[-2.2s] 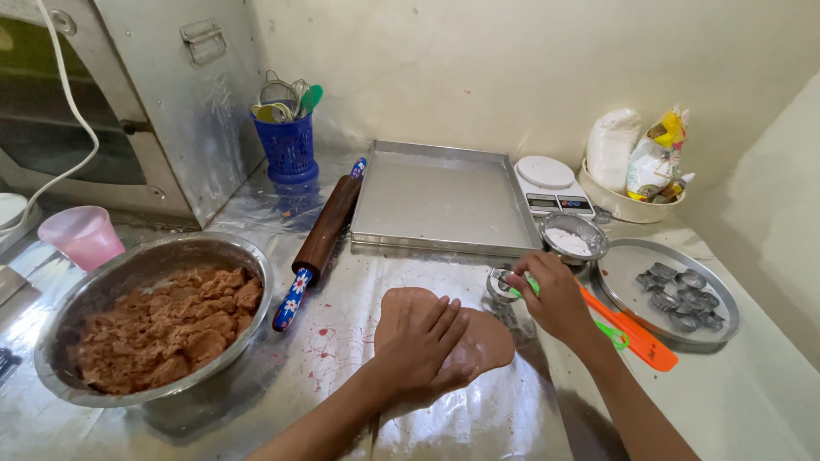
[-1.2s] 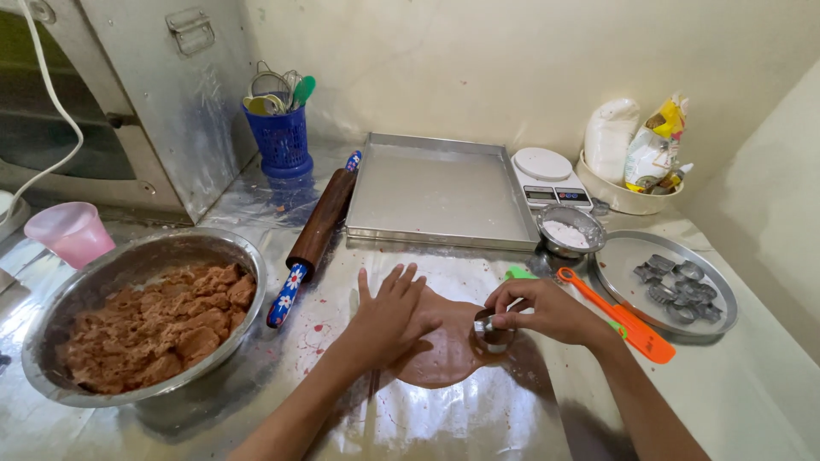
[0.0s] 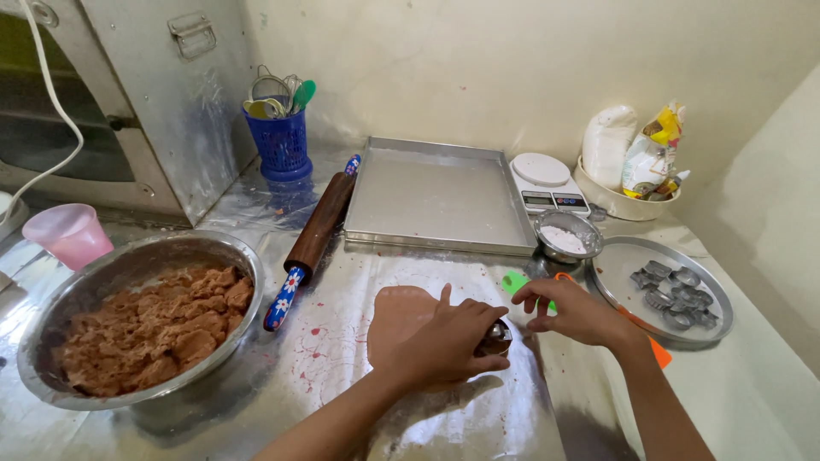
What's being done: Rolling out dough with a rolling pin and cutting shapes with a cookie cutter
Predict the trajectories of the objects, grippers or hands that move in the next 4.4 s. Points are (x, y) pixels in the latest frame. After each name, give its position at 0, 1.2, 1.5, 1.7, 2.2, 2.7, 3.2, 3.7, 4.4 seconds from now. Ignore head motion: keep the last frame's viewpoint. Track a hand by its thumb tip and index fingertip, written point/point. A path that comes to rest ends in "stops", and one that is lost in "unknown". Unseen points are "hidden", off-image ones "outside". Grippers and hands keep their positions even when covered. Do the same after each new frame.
left hand: (506, 366)/(506, 315) (478, 346)/(474, 307) (481, 347)/(476, 322) (488, 356)/(480, 333) (485, 349)/(477, 329) (424, 267)/(415, 250) (427, 251)/(420, 239) (404, 269)/(400, 261) (405, 273)/(402, 270)
right hand: (528, 329)/(516, 309) (501, 313)/(507, 307) (489, 329)/(498, 300) (488, 324)/(498, 300) (484, 321)/(497, 295) (446, 272)/(455, 250) (443, 278)/(446, 262) (455, 266)/(459, 259) (636, 290)/(642, 275)

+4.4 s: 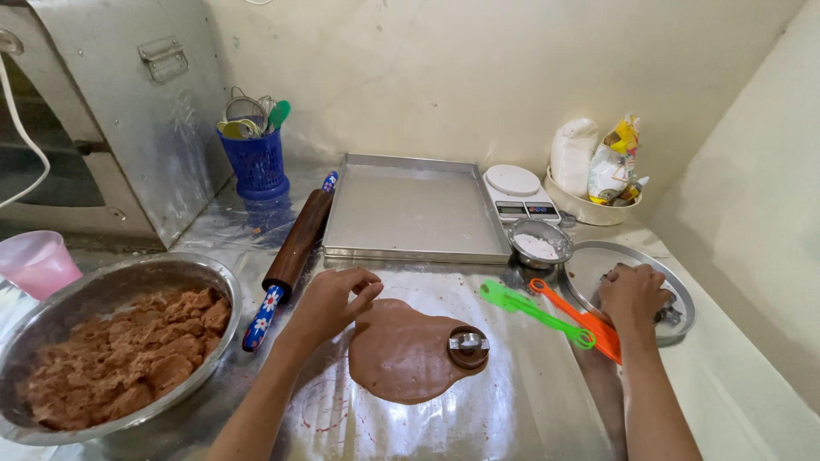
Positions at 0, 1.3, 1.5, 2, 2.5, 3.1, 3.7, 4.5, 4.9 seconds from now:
diamond-shaped metal cookie cutter: hidden hidden hidden hidden (484, 307) (448, 297) stops
right hand: (607, 292)/(611, 278) (491, 269)/(490, 262) (564, 267)/(565, 262) (626, 302)/(642, 293) (491, 315)/(498, 310) (497, 283)/(495, 273) (645, 302)/(648, 298) (485, 312)/(471, 287) (486, 288)/(478, 269)

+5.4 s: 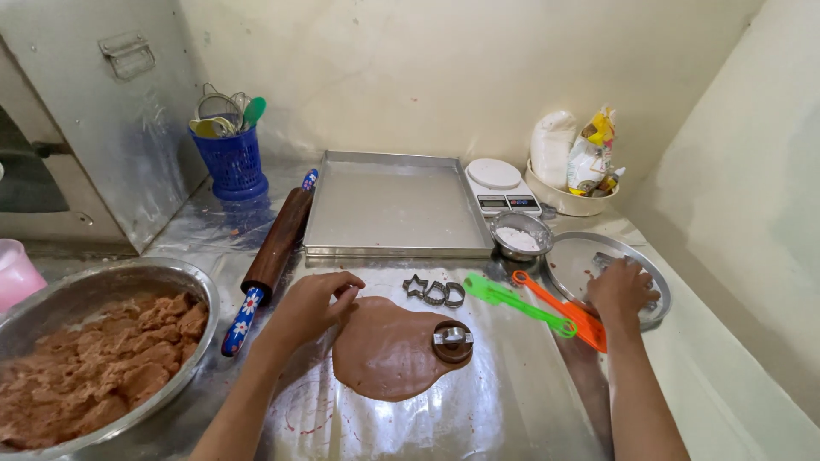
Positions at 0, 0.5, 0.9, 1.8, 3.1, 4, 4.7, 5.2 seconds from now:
diamond-shaped metal cookie cutter: (436, 293) (436, 293) (436, 293) (436, 293) (436, 293) (436, 293) (436, 293) (405, 289)
crescent-shaped metal cookie cutter: (454, 295) (454, 295) (454, 295) (454, 295) (454, 295) (454, 295) (426, 277) (427, 278)
small rounded metal cookie cutter: hidden hidden (477, 306) (450, 297) stops
small metal cookie cutter: hidden hidden hidden hidden (557, 242) (457, 295) hidden hidden
left hand: (358, 290)/(360, 287) (356, 290)/(359, 287) (358, 290)/(361, 287) (358, 290)/(362, 287) (360, 293)/(351, 300) (359, 298)/(361, 292) (342, 269)/(340, 263) (355, 290)/(341, 270)
right hand: (591, 277)/(618, 269) (592, 268)/(601, 259) (482, 308)/(474, 294) (487, 290)/(489, 282) (558, 252)/(563, 244) (444, 304)/(442, 294) (440, 294)/(428, 290) (428, 295)/(434, 293)

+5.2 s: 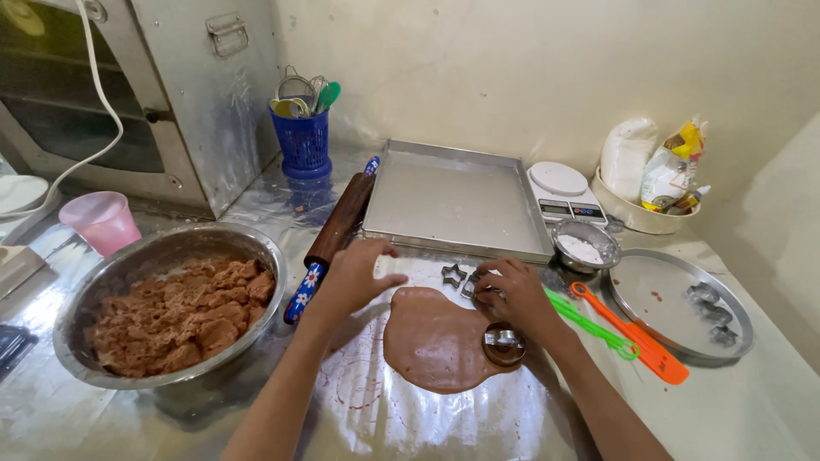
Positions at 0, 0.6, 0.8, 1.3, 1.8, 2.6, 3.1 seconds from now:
diamond-shaped metal cookie cutter: (471, 287) (500, 288) (498, 288) (488, 285) (415, 295) (408, 298) (408, 297)
left hand: (407, 280)/(396, 259) (412, 337)/(416, 284) (412, 321)/(411, 291) (396, 290)/(394, 290) (383, 294)/(402, 296) (400, 284)/(399, 288) (407, 290)/(406, 287)
right hand: (477, 296)/(483, 294) (488, 290)/(496, 275) (493, 282)/(484, 265) (494, 280)/(484, 266) (406, 302)/(412, 282) (433, 300)/(419, 288) (448, 301)/(424, 296)

